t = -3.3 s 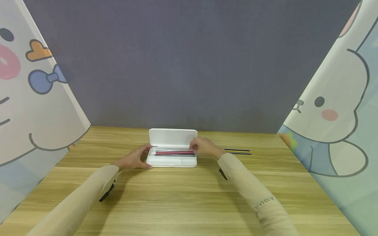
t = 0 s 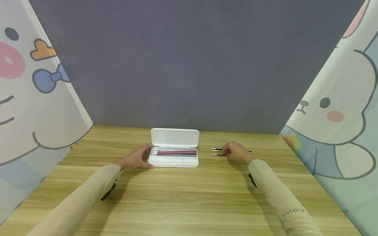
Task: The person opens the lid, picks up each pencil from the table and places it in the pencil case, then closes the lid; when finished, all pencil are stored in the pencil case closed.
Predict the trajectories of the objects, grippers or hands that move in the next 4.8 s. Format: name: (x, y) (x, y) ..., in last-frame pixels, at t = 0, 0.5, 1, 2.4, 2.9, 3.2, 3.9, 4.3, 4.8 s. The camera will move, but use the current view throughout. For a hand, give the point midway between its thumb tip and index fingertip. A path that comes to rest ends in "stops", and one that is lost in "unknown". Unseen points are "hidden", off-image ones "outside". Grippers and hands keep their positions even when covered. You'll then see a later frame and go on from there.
dark blue patterned pencil: (229, 155) (227, 153) (217, 152) (175, 150) stops
right hand: (227, 158) (224, 155) (213, 153) (172, 152) (166, 151) (166, 152) (165, 153) (167, 152) (174, 152)

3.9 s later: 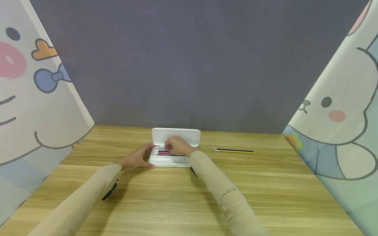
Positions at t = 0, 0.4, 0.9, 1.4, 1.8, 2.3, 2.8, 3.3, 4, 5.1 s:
yellow pencil: (233, 151) (233, 151) (233, 151) (233, 151) (233, 151) (233, 151) (232, 151) (232, 152) (232, 153) (223, 152)
right hand: (166, 153) (168, 152) (175, 152) (191, 153) (204, 152) (218, 153) (226, 153) (227, 154) (228, 155) (217, 154)

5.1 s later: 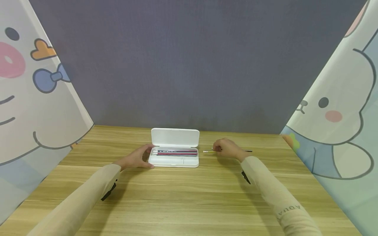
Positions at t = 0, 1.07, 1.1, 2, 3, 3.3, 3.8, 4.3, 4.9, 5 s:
yellow pencil: (222, 152) (188, 152) (187, 151) (174, 148) stops
right hand: (216, 154) (185, 153) (184, 153) (166, 150) (165, 152) (165, 151) (174, 151) (190, 151) (213, 149) (216, 149)

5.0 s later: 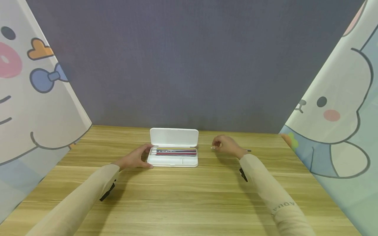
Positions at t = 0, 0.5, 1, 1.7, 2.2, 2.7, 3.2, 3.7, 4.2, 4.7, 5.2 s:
black pencil: (231, 149) (231, 149) (229, 149) (229, 149) (228, 148) (223, 150) (209, 151) (194, 151) (183, 150) (174, 149) (172, 149)
right hand: (215, 149) (226, 149) (228, 151) (229, 151) (228, 150) (223, 152) (212, 154) (198, 153) (185, 151) (175, 150) (170, 151)

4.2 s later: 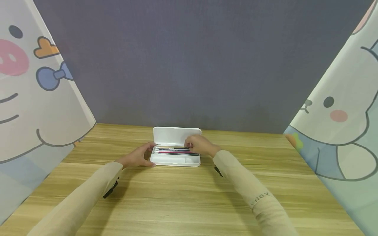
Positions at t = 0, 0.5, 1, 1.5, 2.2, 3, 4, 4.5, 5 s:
black pencil: (185, 149) (177, 148) stops
right hand: (187, 150) (178, 149) (173, 150) (172, 151) (174, 150) (183, 141) (191, 128) (190, 131) (190, 132)

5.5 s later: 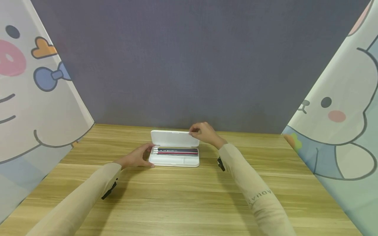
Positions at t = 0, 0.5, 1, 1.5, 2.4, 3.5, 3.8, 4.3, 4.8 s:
white pencil case lid: (175, 138) (174, 140) (174, 142) (174, 142) (174, 146) (174, 150) (174, 152) stops
right hand: (188, 135) (188, 140) (189, 142) (189, 142) (189, 151) (192, 154) (192, 155) stops

